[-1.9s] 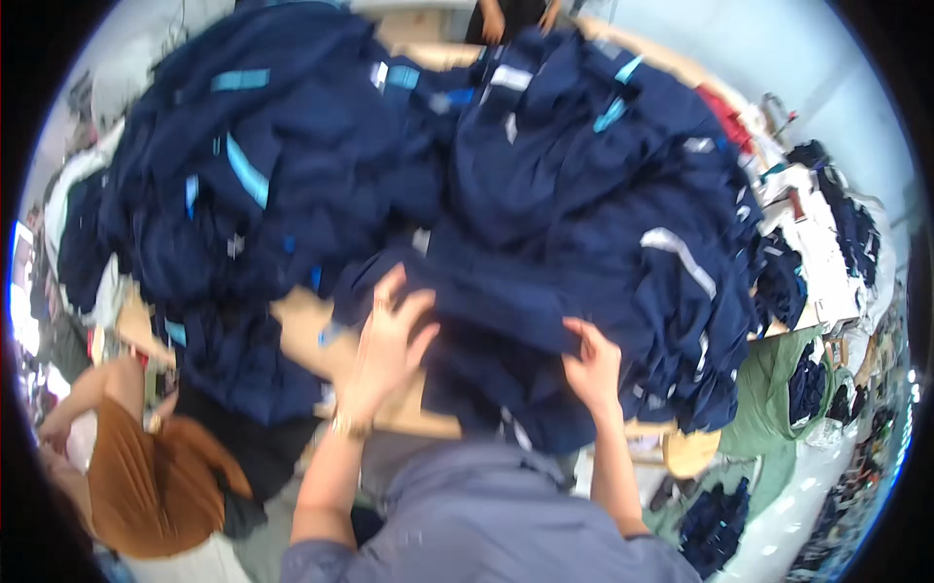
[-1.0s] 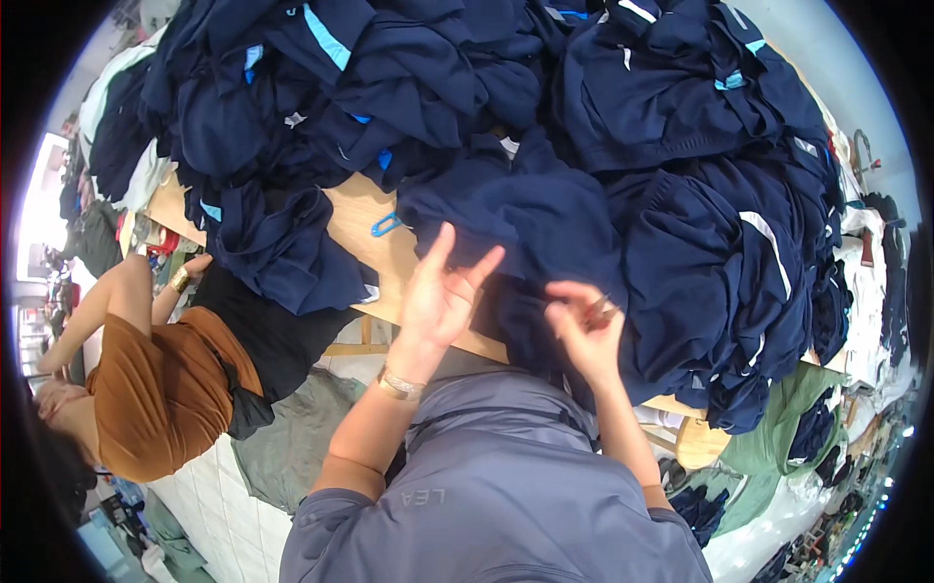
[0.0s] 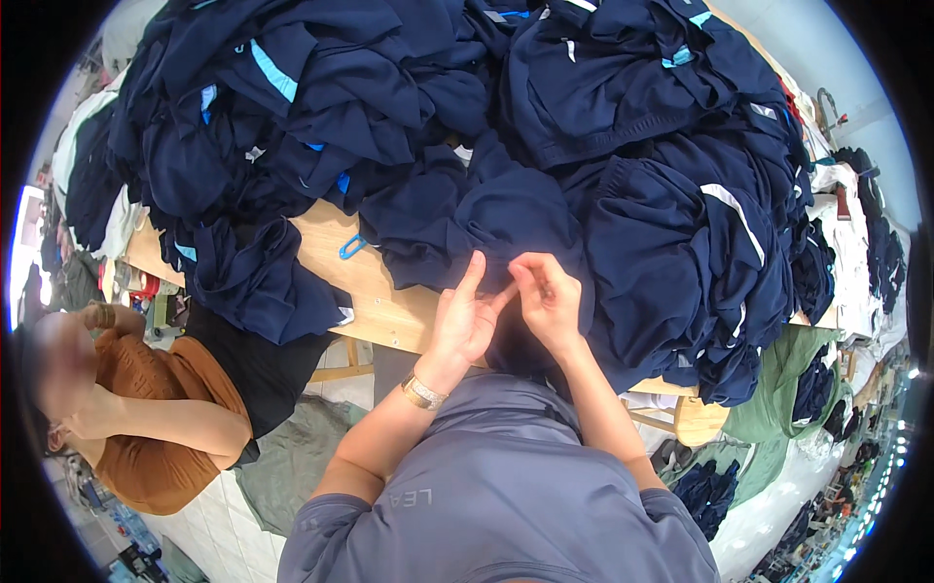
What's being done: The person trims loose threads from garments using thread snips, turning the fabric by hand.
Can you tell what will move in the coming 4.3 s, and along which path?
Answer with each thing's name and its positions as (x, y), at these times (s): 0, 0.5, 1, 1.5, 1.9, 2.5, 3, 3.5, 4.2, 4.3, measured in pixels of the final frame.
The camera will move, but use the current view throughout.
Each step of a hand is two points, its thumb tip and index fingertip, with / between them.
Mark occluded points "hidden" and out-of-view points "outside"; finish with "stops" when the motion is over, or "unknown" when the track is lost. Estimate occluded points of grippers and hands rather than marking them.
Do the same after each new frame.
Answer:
red thread snips: (543, 289) (522, 263) (537, 255) (560, 300) (543, 258) (521, 260) (527, 259) (530, 252) (515, 263) (515, 263)
left hand: (475, 254)/(493, 265) (480, 253)/(495, 268) (479, 246)/(481, 269) (473, 241)/(487, 248) (473, 244)/(483, 246) (482, 249)/(492, 251) (480, 256)/(481, 261) (469, 257)/(478, 261) (454, 244)/(473, 239) (454, 246)/(473, 241)
right hand: (513, 269)/(517, 260) (496, 259)/(507, 267) (502, 261)/(517, 271) (511, 319)/(520, 322) (529, 269)/(547, 259) (511, 273)/(533, 254) (503, 262)/(517, 268) (499, 267)/(516, 273) (503, 274)/(526, 268) (502, 274)/(526, 268)

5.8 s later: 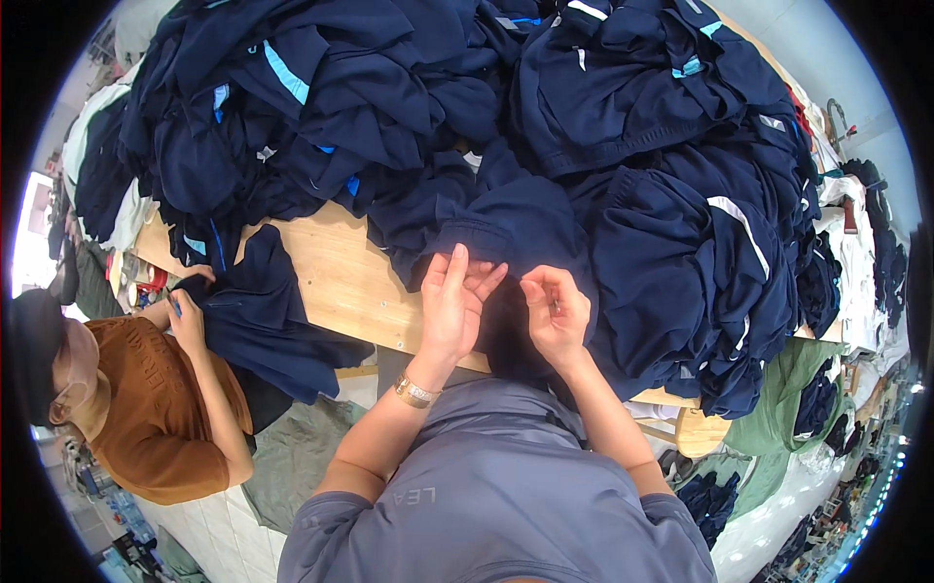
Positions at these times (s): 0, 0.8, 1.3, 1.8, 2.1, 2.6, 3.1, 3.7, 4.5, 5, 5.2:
navy blue shorts: (499, 226) (498, 225) (500, 225) (502, 225) (510, 228) (505, 234) (504, 245) (496, 248) (499, 239) (500, 235) (500, 231)
red thread snips: (555, 302) (515, 276) (535, 258) (548, 265) (591, 254) (580, 256) (571, 258) (569, 255) (560, 251) (559, 250) (569, 242)
left hand: (457, 252)/(469, 250) (468, 260)/(470, 254) (458, 257)/(473, 257) (465, 270)/(482, 271) (514, 284)/(514, 261) (479, 261)/(478, 292) (480, 271)/(491, 278) (474, 283)/(483, 287) (483, 268)/(488, 276) (512, 276)/(505, 260) (519, 279)/(517, 270)
right hand: (524, 280)/(531, 274) (502, 287)/(526, 279) (515, 272)/(527, 265) (521, 264)/(520, 260) (558, 265)/(551, 268) (533, 271)/(556, 265) (559, 281)/(562, 272) (537, 260)/(528, 268) (538, 252)/(527, 264) (519, 257)/(511, 261) (548, 238)/(525, 250)

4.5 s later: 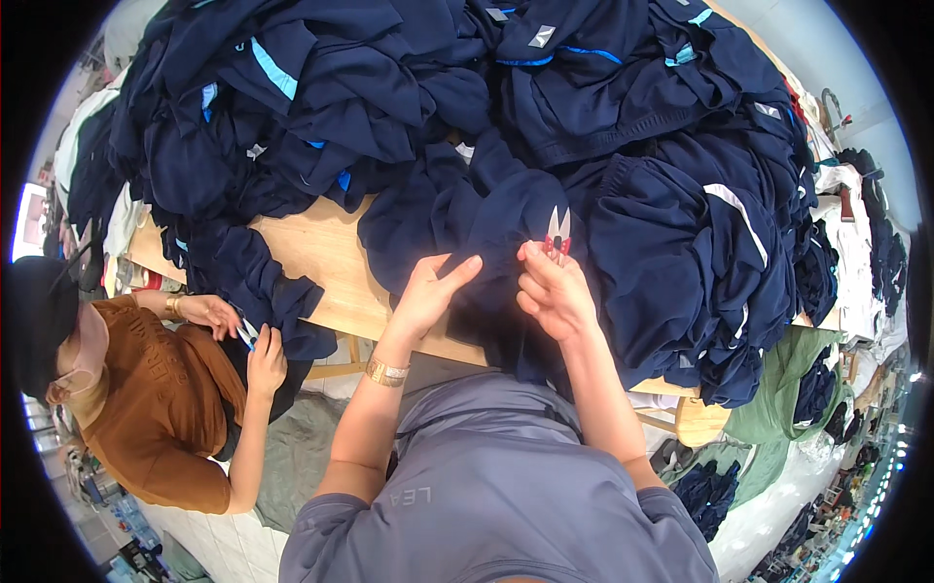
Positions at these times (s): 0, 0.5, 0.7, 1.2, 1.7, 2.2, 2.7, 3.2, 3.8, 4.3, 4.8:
navy blue shorts: (493, 230) (495, 226) (495, 222) (500, 226) (499, 224) (503, 218) (514, 215) (514, 213) (522, 219) (502, 221) (508, 224)
red thread snips: (556, 240) (555, 240) (565, 232) (542, 255) (533, 257) (572, 234) (572, 237) (557, 252) (562, 242) (575, 227) (556, 258)
left hand: (478, 260)/(484, 268) (508, 267)/(500, 251) (515, 270)/(513, 261) (488, 247)/(494, 242) (505, 239)/(510, 241) (509, 231)/(517, 231) (495, 218)/(501, 222) (502, 219)/(510, 220) (500, 219)/(508, 219) (491, 248)/(502, 262) (502, 276)/(493, 312)
right hand: (534, 242)/(523, 254) (515, 247)/(507, 252) (543, 228)/(520, 241) (540, 262)/(551, 261) (530, 272)/(559, 259) (567, 248)/(564, 239) (545, 243)/(549, 242) (549, 264)/(580, 255) (540, 259)/(547, 252) (555, 242)/(551, 249) (548, 250)/(553, 240)

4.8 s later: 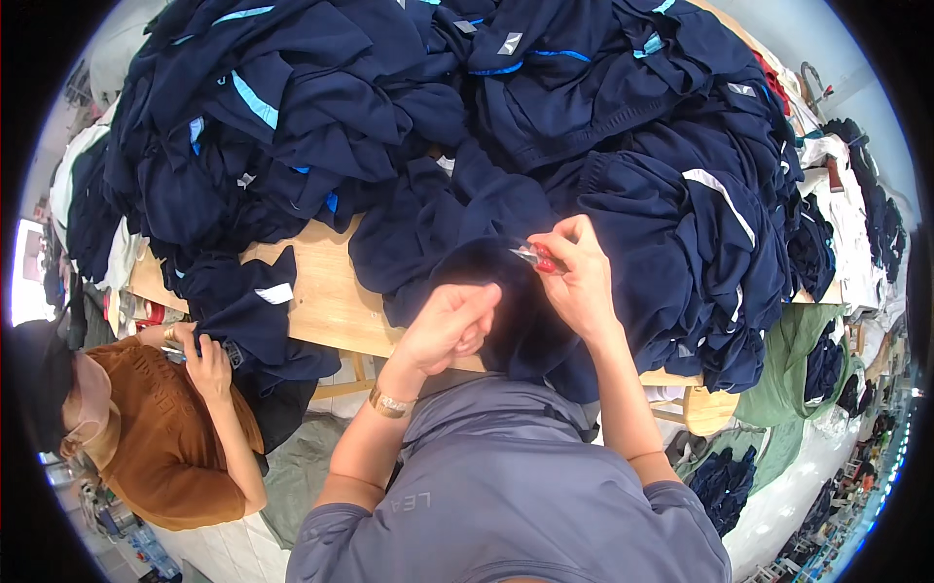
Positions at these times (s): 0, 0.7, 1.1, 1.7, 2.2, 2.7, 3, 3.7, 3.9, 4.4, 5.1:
red thread snips: (540, 259) (525, 260) (506, 288) (559, 305) (516, 271) (513, 271) (509, 270) (478, 378) (509, 290) (511, 272) (509, 278)
left hand: (486, 282)/(481, 317) (462, 267)/(463, 258) (460, 262)/(463, 260) (444, 250)/(457, 257) (444, 254)/(465, 262) (446, 261)/(474, 254) (447, 262)/(474, 251) (443, 255)/(456, 264) (439, 255)/(465, 251) (444, 262)/(472, 255) (444, 262)/(474, 255)
right hand: (531, 252)/(535, 243) (498, 269)/(498, 264) (490, 276)/(495, 267) (528, 306)/(544, 300) (498, 284)/(535, 278) (495, 285)/(534, 279) (495, 284)/(533, 276) (471, 368)/(472, 344) (494, 313)/(517, 299) (496, 284)/(527, 279) (494, 289)/(526, 284)

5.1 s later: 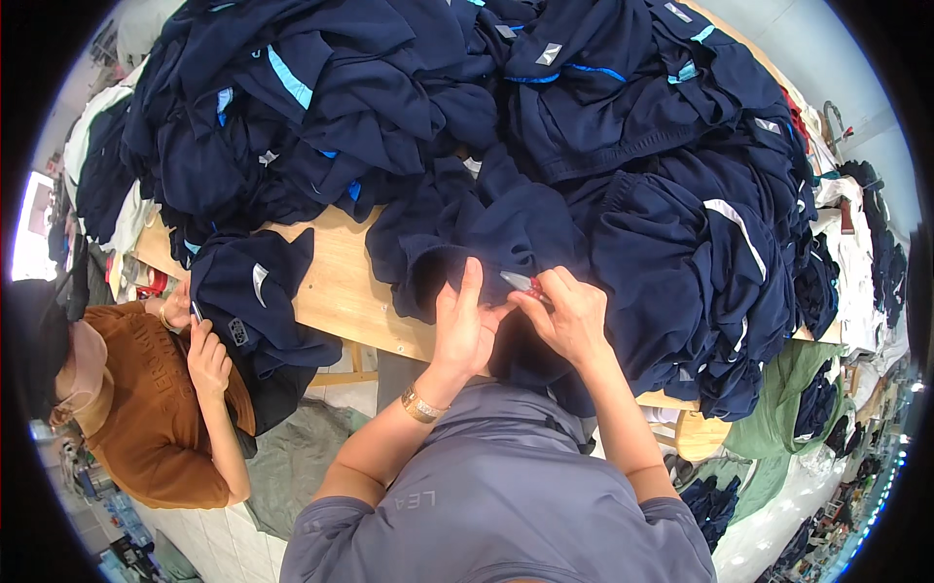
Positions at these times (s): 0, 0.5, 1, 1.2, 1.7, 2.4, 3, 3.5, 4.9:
red thread snips: (527, 286) (559, 265) (535, 282) (532, 283) (533, 284) (534, 280) (559, 259) (537, 265) (542, 288)
right hand: (511, 296)/(543, 294) (531, 250)/(534, 250) (518, 289)/(544, 285) (515, 293)/(544, 287) (519, 292)/(545, 288) (516, 290)/(546, 287) (541, 266)/(557, 279) (522, 274)/(548, 280) (511, 282)/(517, 270)

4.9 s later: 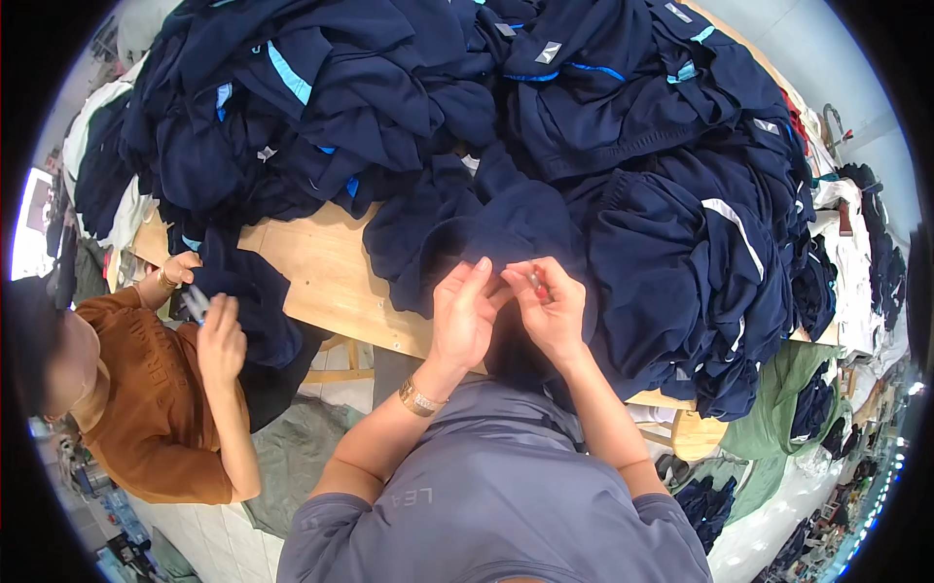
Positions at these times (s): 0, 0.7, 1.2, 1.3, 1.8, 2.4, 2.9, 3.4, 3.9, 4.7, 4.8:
red thread snips: (539, 286) (528, 275) (533, 272) (527, 278) (529, 268) (538, 277) (528, 281) (524, 278) (531, 263) (535, 271) (530, 276)
right hand: (508, 279)/(514, 267) (513, 288)/(538, 284) (516, 286)/(541, 286) (514, 286)/(540, 286) (509, 273)/(524, 275) (522, 288)/(545, 290) (509, 294)/(540, 290) (511, 289)/(537, 286) (507, 266)/(521, 264) (518, 284)/(531, 284) (515, 288)/(533, 285)

